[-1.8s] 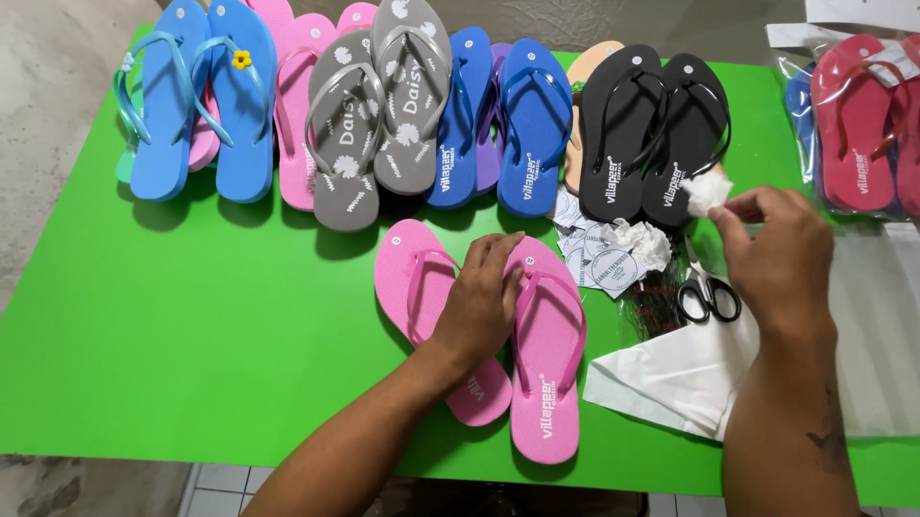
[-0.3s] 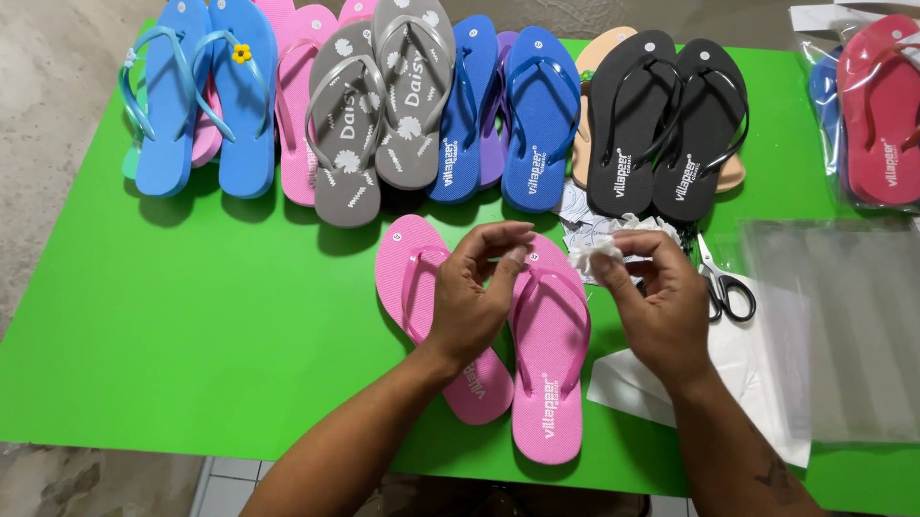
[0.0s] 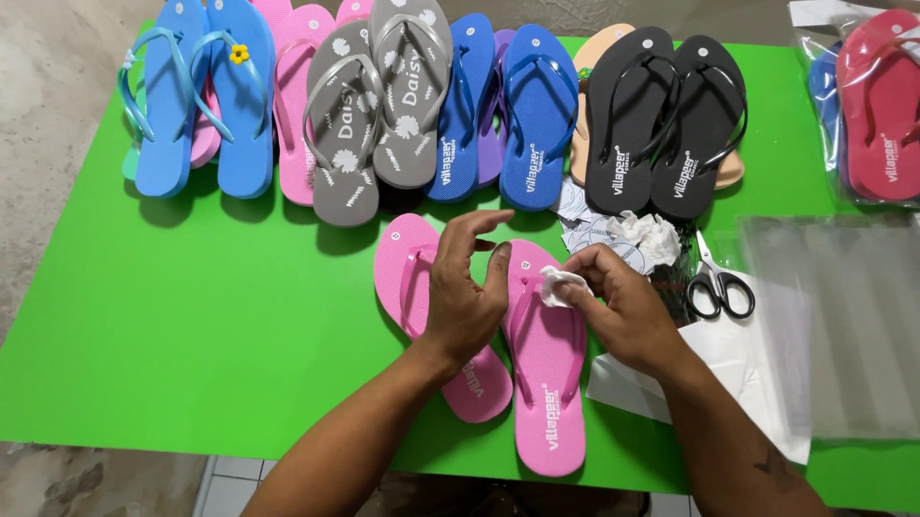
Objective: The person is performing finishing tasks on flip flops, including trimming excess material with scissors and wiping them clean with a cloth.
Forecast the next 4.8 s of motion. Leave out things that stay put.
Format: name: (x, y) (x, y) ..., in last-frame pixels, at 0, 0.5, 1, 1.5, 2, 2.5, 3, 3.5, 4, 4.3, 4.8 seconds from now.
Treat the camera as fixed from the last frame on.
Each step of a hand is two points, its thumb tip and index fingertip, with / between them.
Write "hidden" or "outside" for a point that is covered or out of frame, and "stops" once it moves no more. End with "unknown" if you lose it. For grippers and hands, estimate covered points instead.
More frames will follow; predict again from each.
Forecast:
pink flip flop: (545, 356) (547, 304) (551, 309) (550, 309) (529, 269) (531, 271) (557, 303) (521, 267) (522, 266) (526, 273) (563, 306)
crumpled white wiping cloth: (561, 286) (598, 249) (602, 248) (609, 248) (593, 263) (581, 280) (622, 245) (587, 258) (607, 259) (579, 277) (614, 255)
left hand: (503, 242)/(508, 209) (547, 261)/(551, 254) (559, 260)/(558, 260) (558, 263)/(556, 264) (514, 229)/(515, 234) (516, 237)/(513, 237) (548, 260)/(547, 257) (492, 216)/(493, 217) (494, 218)/(495, 221) (508, 227)/(509, 228) (554, 283)/(552, 246)
right hand: (561, 289)/(560, 274) (599, 248)/(610, 235) (590, 246)/(596, 230) (599, 242)/(603, 230) (583, 258)/(584, 247) (566, 274)/(570, 266) (608, 241)/(612, 226) (591, 263)/(573, 245) (598, 260)/(593, 244) (569, 278)/(562, 261) (600, 252)/(608, 232)

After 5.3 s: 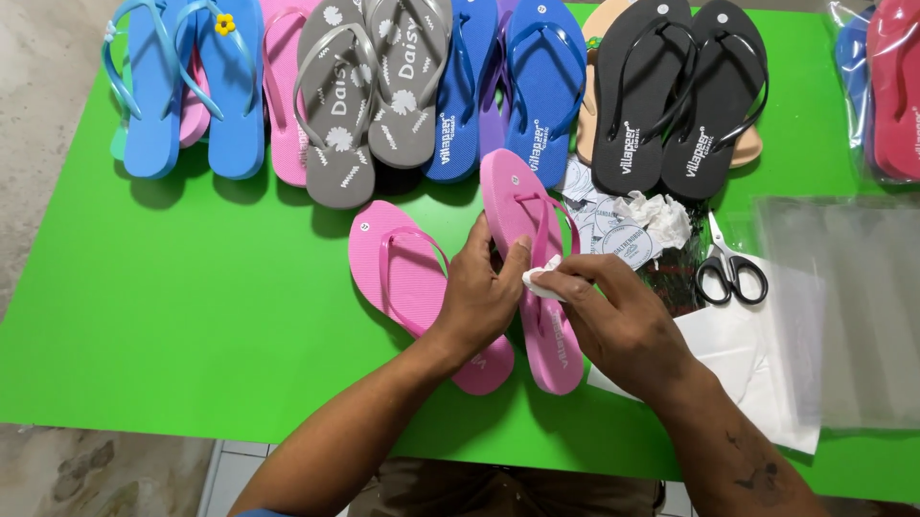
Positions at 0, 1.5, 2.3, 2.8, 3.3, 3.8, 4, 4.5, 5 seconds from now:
pink flip flop: (533, 267) (539, 252) (552, 275) (569, 323) (576, 325) (569, 315) stops
crumpled white wiping cloth: (545, 279) (568, 296) (624, 243) (633, 245) (646, 244) (667, 227) (715, 220) (700, 212) (638, 230)
left hand: (522, 237)/(521, 225) (510, 228)/(519, 206) (520, 241)/(534, 213) (569, 281)/(590, 246) (575, 283)/(596, 251) (561, 266)/(585, 238) (559, 264)/(581, 235) (557, 263)/(576, 235) (563, 269)/(582, 239)
right hand: (556, 282)/(535, 274) (560, 300)/(543, 285) (611, 242)/(625, 227) (603, 245)/(624, 220) (615, 241)/(640, 222) (634, 222)/(656, 208) (707, 197)/(714, 195) (678, 211)/(681, 186) (617, 247)/(658, 225)

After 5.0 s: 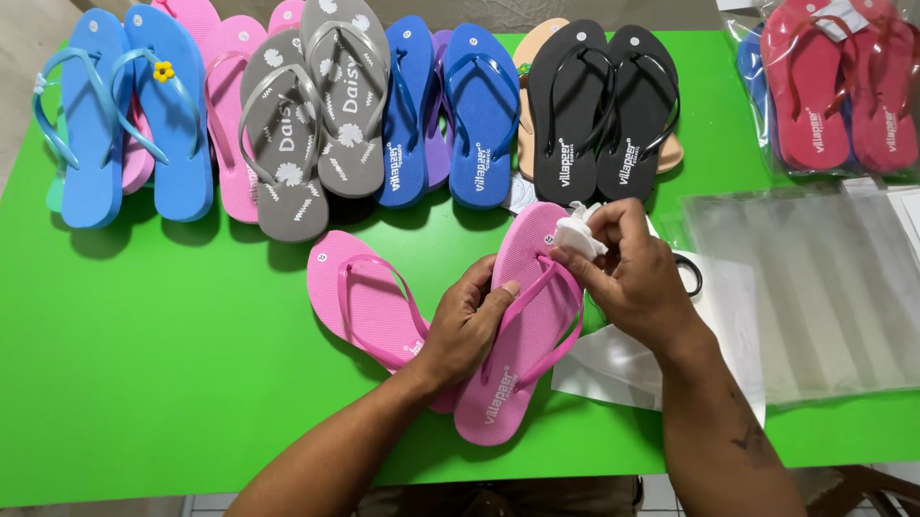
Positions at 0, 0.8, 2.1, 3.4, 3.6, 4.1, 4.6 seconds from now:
pink flip flop: (523, 323) (524, 325) (522, 307) (524, 294) (511, 287) (505, 288) (512, 292)
crumpled white wiping cloth: (578, 238) (575, 228) (567, 242) (570, 237) (557, 244) (530, 270) (536, 246)
left hand: (513, 282)/(528, 252) (513, 281)/(526, 252) (495, 265)/(505, 237) (496, 264)/(496, 225) (488, 257)/(508, 226) (469, 258)/(498, 232) (486, 266)/(502, 230)
right hand: (561, 256)/(595, 233) (561, 234)/(577, 222) (555, 249)/(566, 238) (551, 241)/(566, 226) (537, 248)/(552, 234) (517, 272)/(531, 255) (526, 253)/(547, 244)

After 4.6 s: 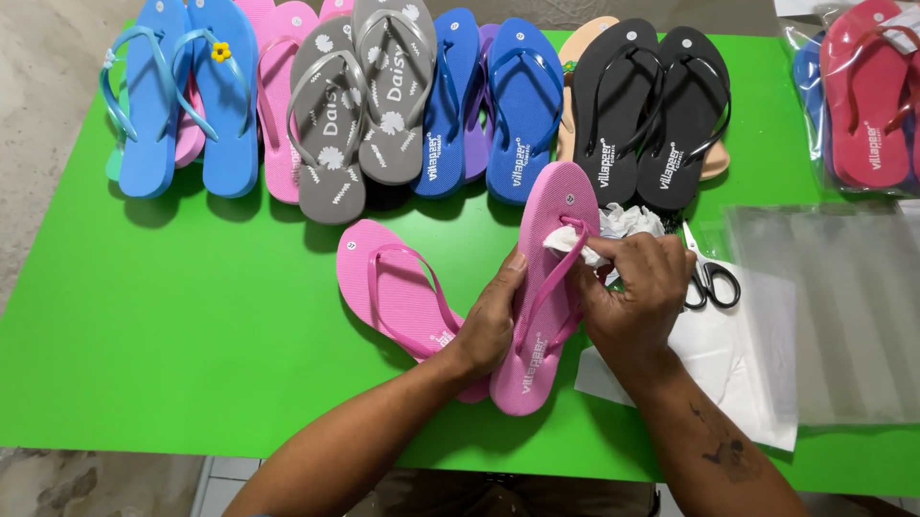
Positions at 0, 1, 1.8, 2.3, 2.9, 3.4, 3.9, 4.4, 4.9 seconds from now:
pink flip flop: (545, 289) (491, 240) (480, 239) (488, 240) (468, 234) (481, 251) (478, 239) (518, 281) (510, 278)
crumpled white wiping cloth: (574, 244) (510, 326) (524, 314) (537, 292) (518, 336) (573, 281) (546, 328) (548, 312) (547, 319)
left hand: (521, 260)/(539, 226) (453, 223)/(474, 193) (434, 212)/(474, 183) (453, 220)/(467, 194) (424, 206)/(462, 187) (432, 203)/(453, 169) (437, 203)/(437, 184) (491, 230)/(484, 197) (486, 226)/(480, 198)
right hand: (563, 250)/(586, 243) (501, 328)/(516, 319) (520, 317)/(521, 307) (528, 295)/(532, 280) (512, 340)/(507, 328) (566, 284)/(571, 272) (526, 326)/(534, 314) (535, 305)/(539, 294) (538, 316)/(540, 302)

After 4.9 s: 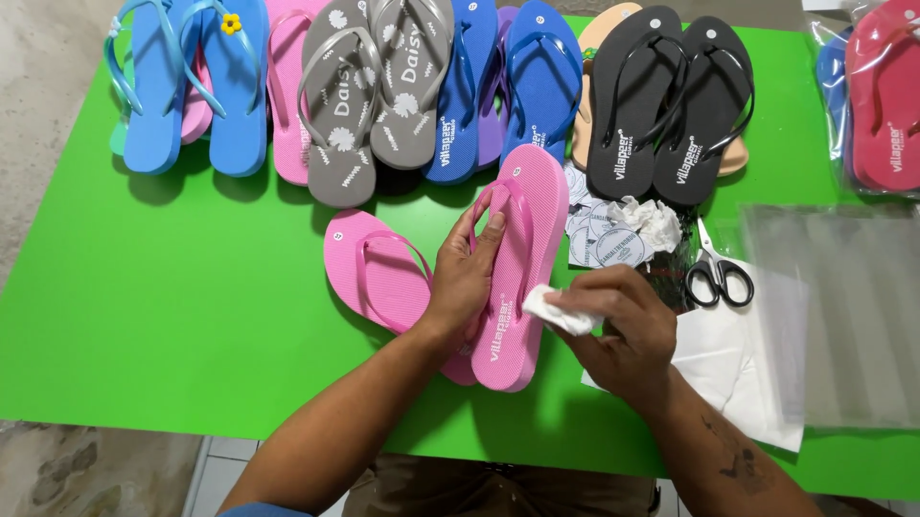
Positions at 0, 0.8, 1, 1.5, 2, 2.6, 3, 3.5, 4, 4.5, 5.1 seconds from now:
pink flip flop: (519, 267) (550, 298) (564, 312) (571, 329) (560, 301) (515, 247) (488, 227) (463, 199) (519, 193) (589, 243) (591, 235)
crumpled white wiping cloth: (559, 310) (645, 262) (682, 234) (672, 214) (681, 233) (565, 288) (543, 324) (557, 310) (682, 225) (755, 199) (669, 221)
left hand: (497, 214)/(492, 185) (551, 241)/(553, 206) (568, 256)/(575, 215) (581, 278)/(598, 231) (563, 263)/(548, 208) (496, 206)/(488, 181) (461, 188)/(447, 161) (440, 182)/(401, 164) (371, 155)/(403, 152) (527, 250)/(533, 233) (547, 252)/(547, 242)
right hand: (550, 306)/(553, 292) (633, 254)/(639, 243) (666, 222)/(668, 220) (664, 207)/(659, 207) (672, 218)/(674, 218) (541, 286)/(551, 272) (521, 332)/(525, 316) (532, 316)/(536, 297) (653, 211)/(666, 205) (744, 181)/(748, 188) (651, 201)/(672, 202)

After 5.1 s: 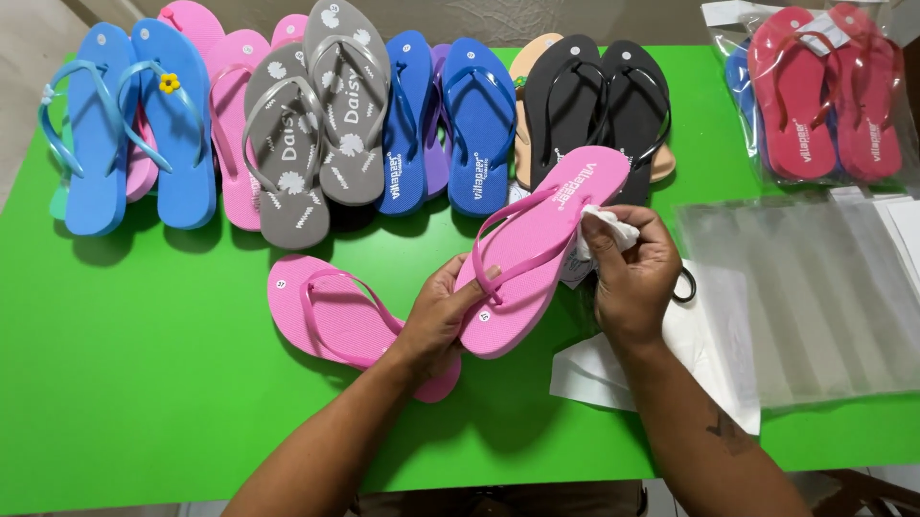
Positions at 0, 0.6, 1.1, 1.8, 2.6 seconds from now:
pink flip flop: (538, 251) (507, 219) (475, 203) (496, 204) (555, 246)
crumpled white wiping cloth: (605, 231) (554, 266) (516, 313) (517, 327) (628, 251)
left hand: (497, 272)/(498, 263) (473, 250)/(472, 237) (433, 236)/(445, 227) (442, 239)/(456, 222) (484, 267)/(501, 247)
right hand: (586, 215)/(606, 214) (534, 261)/(543, 254) (495, 313)/(506, 302) (506, 317)/(503, 310) (618, 243)/(632, 238)

